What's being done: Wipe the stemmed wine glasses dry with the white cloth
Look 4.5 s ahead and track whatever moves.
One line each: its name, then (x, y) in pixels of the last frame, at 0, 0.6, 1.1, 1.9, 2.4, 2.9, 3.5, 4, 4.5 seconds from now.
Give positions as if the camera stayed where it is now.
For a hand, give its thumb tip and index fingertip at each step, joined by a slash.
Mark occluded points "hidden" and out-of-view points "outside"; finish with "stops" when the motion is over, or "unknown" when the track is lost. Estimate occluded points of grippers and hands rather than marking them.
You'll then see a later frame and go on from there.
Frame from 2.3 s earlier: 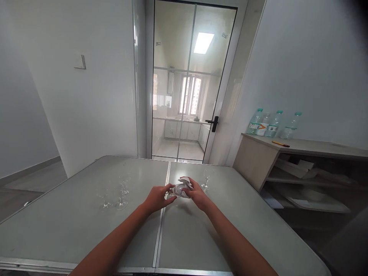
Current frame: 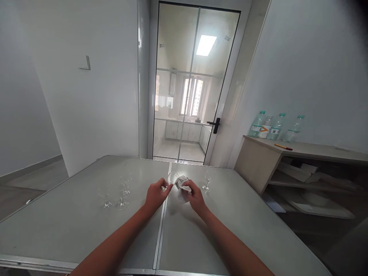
white cloth: (183, 187) (184, 194) (185, 185) (184, 190) (183, 189) (180, 190) (178, 197) (180, 196) (189, 188)
clear stemmed wine glass: (177, 184) (179, 196) (180, 186) (180, 190) (177, 192) (174, 193) (175, 188) stops
left hand: (173, 184)/(166, 189) (177, 203)/(176, 204) (178, 191)/(171, 196) (181, 195)/(178, 183) (178, 190)/(178, 180) (175, 188)/(174, 179) (175, 186)/(174, 181) (178, 190)/(174, 181) (177, 191)/(173, 177)
right hand: (184, 190)/(183, 188) (182, 189)/(180, 191) (187, 185)/(188, 185) (185, 183)/(184, 187) (184, 185)/(182, 182) (179, 188)/(175, 190) (175, 198)/(179, 193) (177, 196)/(181, 192) (186, 185)/(190, 187)

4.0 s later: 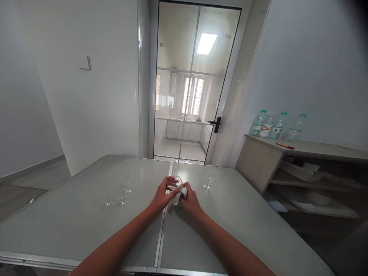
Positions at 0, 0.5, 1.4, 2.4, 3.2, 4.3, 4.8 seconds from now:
white cloth: (181, 195) (189, 187) (181, 195) (180, 201) (181, 192) (202, 208) (181, 202)
right hand: (178, 195)/(182, 191) (187, 184)/(191, 186) (180, 192)/(183, 191) (181, 194)/(185, 191) (182, 193)/(183, 190) (179, 214)/(170, 202) (183, 207)/(177, 197)

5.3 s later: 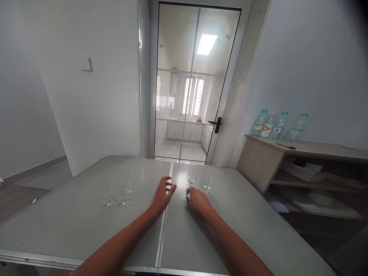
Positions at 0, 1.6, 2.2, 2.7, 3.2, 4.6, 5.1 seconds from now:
white cloth: (189, 195) (197, 192) (196, 191) (190, 194) (190, 195) (185, 196) (179, 198)
clear stemmed wine glass: (190, 183) (199, 182) stops
clear stemmed wine glass: (128, 185) (128, 185) (128, 185) (128, 185) (133, 183) (177, 187) (178, 185)
left hand: (175, 185)/(172, 179) (172, 183)/(171, 183) (169, 180)/(167, 179) unknown
right hand: (191, 202)/(187, 195) (199, 196)/(196, 189) (200, 196)/(197, 187) (193, 198)/(192, 198) (192, 198)/(191, 198) (178, 196)/(178, 198) (178, 198)/(176, 193)

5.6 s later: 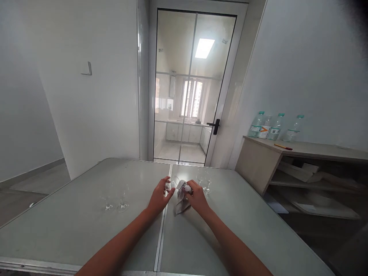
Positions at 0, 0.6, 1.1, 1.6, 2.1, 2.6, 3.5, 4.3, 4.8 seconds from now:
white cloth: (183, 195) (184, 190) (180, 191) (179, 191) (180, 190) (184, 191) (181, 187) (182, 194) (179, 189)
clear stemmed wine glass: (173, 186) (175, 189) stops
left hand: (174, 188)/(171, 178) (176, 194)/(176, 183) (177, 199)/(178, 186) (179, 197)/(177, 186) (180, 199)/(178, 188) (182, 198)/(179, 186) (179, 196)/(175, 184) (180, 201)/(178, 187) (180, 196)/(177, 185)
right hand: (185, 189)/(185, 191) (184, 187)/(183, 192) (182, 202)/(181, 189) (184, 193)/(181, 181) (181, 198)/(181, 180) (189, 187)/(186, 179) (189, 193)/(185, 186) (191, 181)/(183, 179) (186, 186)/(182, 180)

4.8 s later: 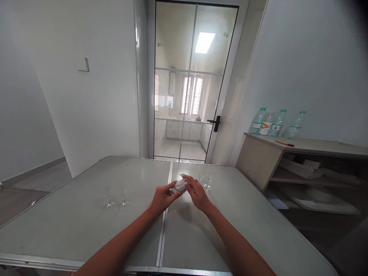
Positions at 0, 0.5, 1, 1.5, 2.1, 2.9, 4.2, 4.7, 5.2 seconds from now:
white cloth: (181, 186) (179, 192) (182, 193) (182, 196) (189, 183) (181, 192) (184, 185) (186, 184) (179, 190)
clear stemmed wine glass: (178, 188) (177, 193) (178, 194) (177, 195) (183, 187) (180, 196) (181, 190) (182, 188) (177, 186)
left hand: (181, 194)/(178, 183) (182, 199)/(181, 186) (183, 202)/(184, 189) (181, 200)/(183, 190) (183, 193)/(181, 192) (182, 201)/(179, 203) (182, 196)/(177, 199) (183, 189)/(177, 191) (179, 186)/(177, 179)
right hand: (187, 184)/(183, 177) (185, 191)/(181, 189) (187, 189)/(180, 187) (183, 190)/(177, 186) (188, 182)/(190, 178) (184, 190)/(184, 196) (184, 189)/(181, 185) (193, 178)/(187, 179) (182, 186)/(176, 185)

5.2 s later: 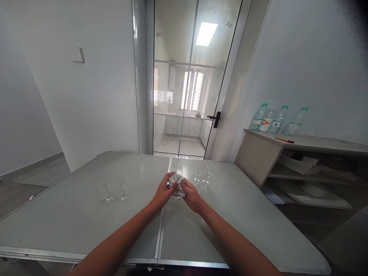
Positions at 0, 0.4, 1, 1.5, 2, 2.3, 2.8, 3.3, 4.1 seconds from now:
white cloth: (178, 186) (177, 198) (177, 197) (177, 197) (178, 195) (176, 201) (175, 202) (182, 192) (199, 201)
left hand: (177, 181)/(175, 174) (175, 178)/(172, 172) (174, 180)/(175, 173) (171, 178)/(174, 174) (176, 190)/(170, 172) (177, 190)/(172, 172) (176, 187)/(170, 172) (175, 185)/(168, 170) (179, 185)/(173, 174)
right hand: (181, 181)/(175, 180) (180, 181)/(177, 180) (173, 189)/(174, 183) (178, 181)/(176, 182) (185, 176)/(180, 180) (178, 183)/(175, 186) (181, 178)/(175, 190) (181, 185)/(186, 193) (179, 203)/(169, 197)

